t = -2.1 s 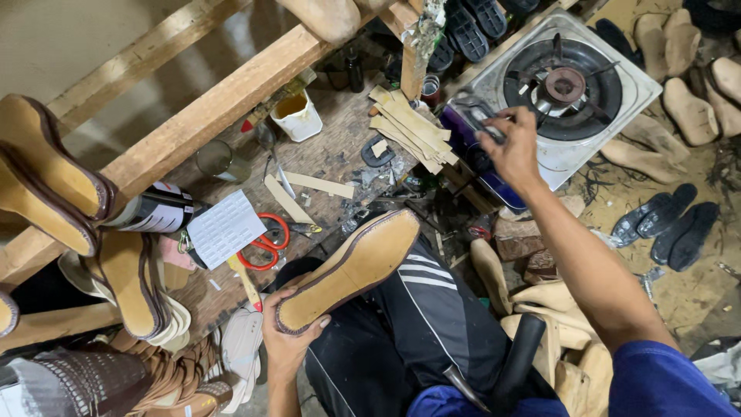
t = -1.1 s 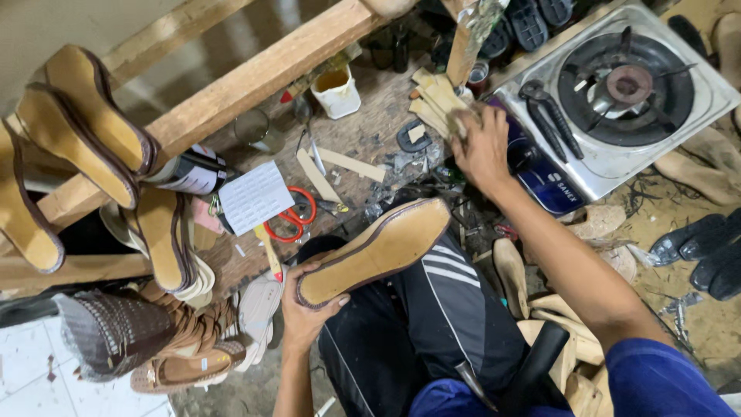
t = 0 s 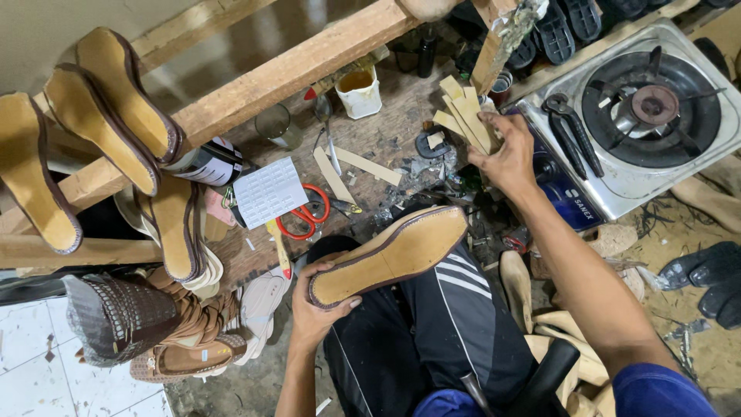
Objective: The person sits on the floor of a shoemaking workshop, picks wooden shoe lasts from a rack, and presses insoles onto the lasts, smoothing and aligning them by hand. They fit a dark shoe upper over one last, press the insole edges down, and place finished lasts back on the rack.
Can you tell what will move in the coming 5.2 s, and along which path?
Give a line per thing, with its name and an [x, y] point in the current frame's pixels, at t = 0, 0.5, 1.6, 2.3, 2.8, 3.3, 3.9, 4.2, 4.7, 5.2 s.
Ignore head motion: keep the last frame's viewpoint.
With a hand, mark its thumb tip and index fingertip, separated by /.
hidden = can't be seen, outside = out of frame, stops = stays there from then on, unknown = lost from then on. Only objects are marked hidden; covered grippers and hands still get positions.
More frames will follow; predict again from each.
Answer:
wooden shoe last with tan insole attached: [388, 256] [390, 256] [389, 264] [390, 263] [392, 255] [396, 250] [400, 249] stops
left hand: [359, 300]/[330, 267] [359, 301]/[332, 267] [361, 311]/[332, 273] [362, 309]/[333, 272] [361, 300]/[333, 264] [369, 292]/[343, 257] [372, 292]/[346, 256] [373, 293]/[346, 256] [370, 295]/[342, 257] [375, 292]/[348, 255]
right hand: [470, 150]/[484, 115] [466, 147]/[466, 131] [462, 163]/[462, 154] [446, 164]/[443, 155] [438, 162]/[435, 159] [438, 160]/[428, 148] [445, 159]/[439, 155] [441, 162]/[434, 156] [435, 157]/[424, 155] [447, 143]/[448, 138]

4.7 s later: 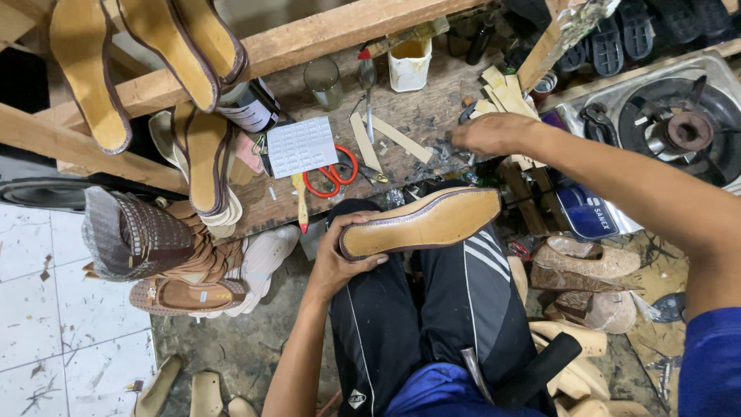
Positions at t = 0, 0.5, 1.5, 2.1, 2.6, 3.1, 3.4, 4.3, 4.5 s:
wooden shoe last with tan insole attached: [419, 224] [424, 221] [454, 220] [455, 220] [456, 219] [441, 220] [452, 221] stops
black-handled hammer: [531, 372] [531, 372] [531, 372] [531, 372] [531, 372] [532, 381] [500, 334] [435, 204] [405, 201]
left hand: [385, 261]/[365, 220] [390, 259]/[372, 219] [418, 253]/[404, 210] [419, 254]/[402, 212] [414, 250]/[398, 210] [405, 252]/[390, 208] [415, 250]/[400, 208] stops
right hand: [467, 147]/[456, 143] [483, 133]/[485, 129] [417, 210]/[412, 208] [406, 217]/[408, 211] [395, 220]/[398, 217] [540, 347]/[534, 324] [524, 351]/[513, 323] [421, 237]/[430, 215] [402, 225]/[405, 203]

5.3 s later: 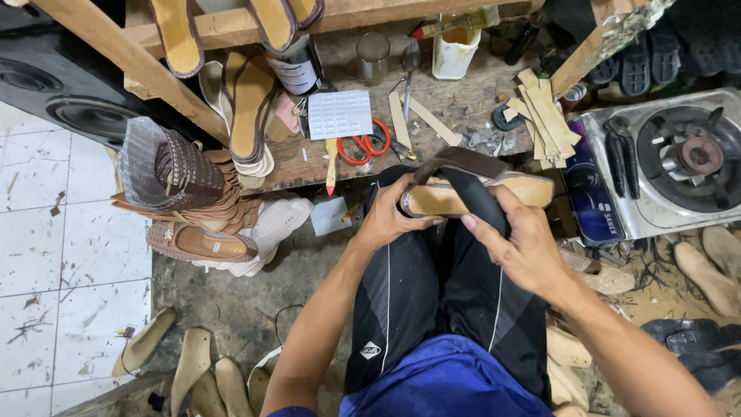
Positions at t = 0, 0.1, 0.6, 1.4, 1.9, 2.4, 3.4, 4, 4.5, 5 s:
wooden shoe last with tan insole attached: [477, 195] [473, 197] [471, 195] [476, 193] [478, 192] [475, 197] [465, 252] [423, 209] [439, 233] [477, 207]
black-handled hammer: [475, 195] [488, 191] [490, 195] [469, 205] [468, 207] [527, 365] [572, 373] stops
left hand: [434, 222]/[426, 182] [435, 223]/[427, 182] [433, 221]/[426, 180] [432, 220]/[427, 178] [432, 216]/[424, 173] [469, 209]/[504, 184] [451, 216]/[468, 180] [387, 162]/[424, 149] [418, 204]/[446, 158] [477, 253]/[402, 153]
right hand: [470, 218]/[484, 213] [473, 215]/[485, 211] [472, 214]/[479, 206] [464, 225]/[474, 216] [463, 227]/[469, 217] [553, 318]/[548, 330] [464, 351]/[532, 277] [490, 327]/[504, 240] [459, 332]/[503, 234] [488, 315]/[538, 219]

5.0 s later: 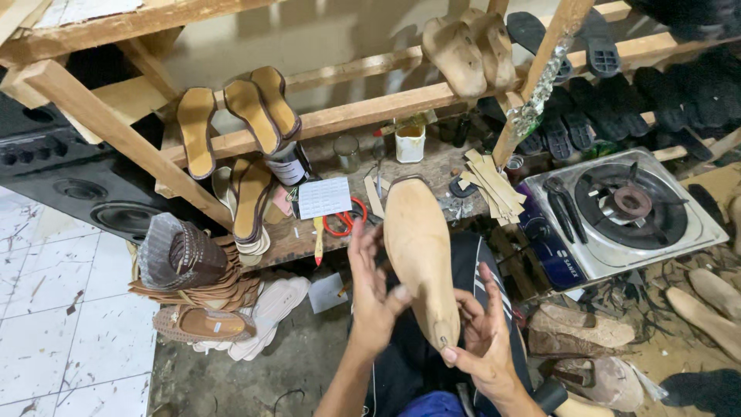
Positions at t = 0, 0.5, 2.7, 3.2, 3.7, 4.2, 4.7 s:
wooden shoe last with tan insole attached: [421, 257] [340, 194] hidden hidden hidden hidden hidden
bare wooden shoe last: [493, 49] [493, 49] [488, 39] [489, 63] [510, 187] [475, 294] [407, 296]
tan insole with dark brown back: [197, 132] [197, 132] [197, 132] [196, 130] [193, 126] [333, 281] [382, 281]
left hand: [416, 289]/[359, 221] [352, 261]/[300, 193] outside [240, 130]/[218, 114] [211, 133]/[157, 113] [325, 272]/[337, 251] [364, 282]/[401, 261]
right hand: [446, 351]/[482, 265] [435, 299]/[477, 236] [495, 52]/[514, 29] [504, 89]/[511, 73] [557, 244]/[548, 207] [505, 338]/[504, 305] [438, 359]/[456, 315]

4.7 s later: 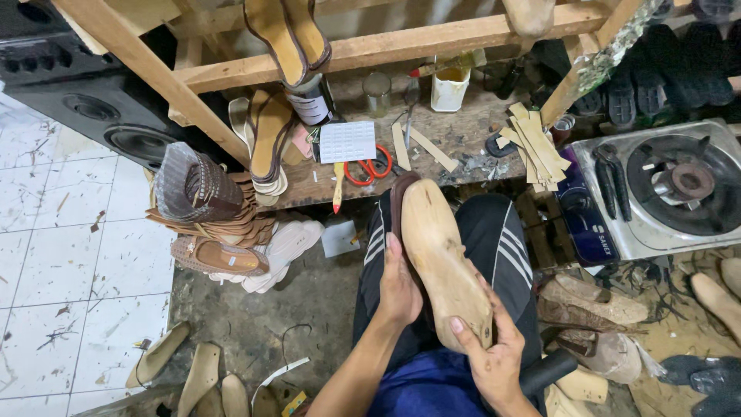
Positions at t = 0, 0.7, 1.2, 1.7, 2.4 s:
bare wooden shoe last: [446, 264] [449, 285] [423, 228] [417, 216] [446, 226]
tan insole with dark brown back: [405, 237] [433, 274] hidden hidden [444, 220]
left hand: [388, 237]/[428, 218] [443, 302]/[466, 243] [391, 195]/[448, 196] [379, 179]/[434, 181] [477, 230]/[489, 195]
right hand: [455, 321]/[480, 280] [449, 343]/[482, 320] [486, 302]/[484, 257] [454, 298]/[463, 262] [493, 267]/[486, 229]

